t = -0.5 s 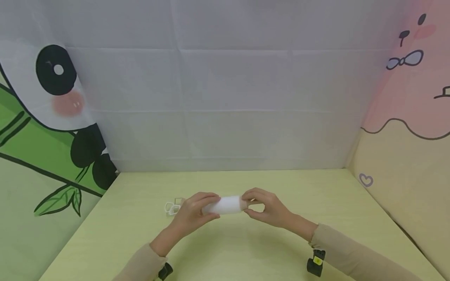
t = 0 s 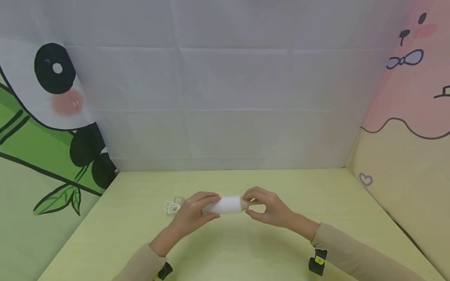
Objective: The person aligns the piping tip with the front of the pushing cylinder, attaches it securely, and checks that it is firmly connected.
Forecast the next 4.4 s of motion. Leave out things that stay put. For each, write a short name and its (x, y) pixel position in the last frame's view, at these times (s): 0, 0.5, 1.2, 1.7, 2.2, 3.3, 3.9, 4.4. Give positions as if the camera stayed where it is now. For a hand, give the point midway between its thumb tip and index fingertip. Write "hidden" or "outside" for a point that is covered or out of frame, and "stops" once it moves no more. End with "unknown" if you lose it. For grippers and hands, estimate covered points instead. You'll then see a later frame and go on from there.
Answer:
white piping syringe with beige tip: (224, 205) (224, 204) (223, 206) (223, 207) (223, 207) (222, 210) (211, 217) (198, 222)
left hand: (213, 207) (214, 207) (214, 208) (214, 209) (213, 210) (212, 213) (202, 218) (189, 221)
right hand: (239, 206) (239, 205) (239, 206) (239, 208) (238, 207) (238, 210) (239, 213) (247, 211)

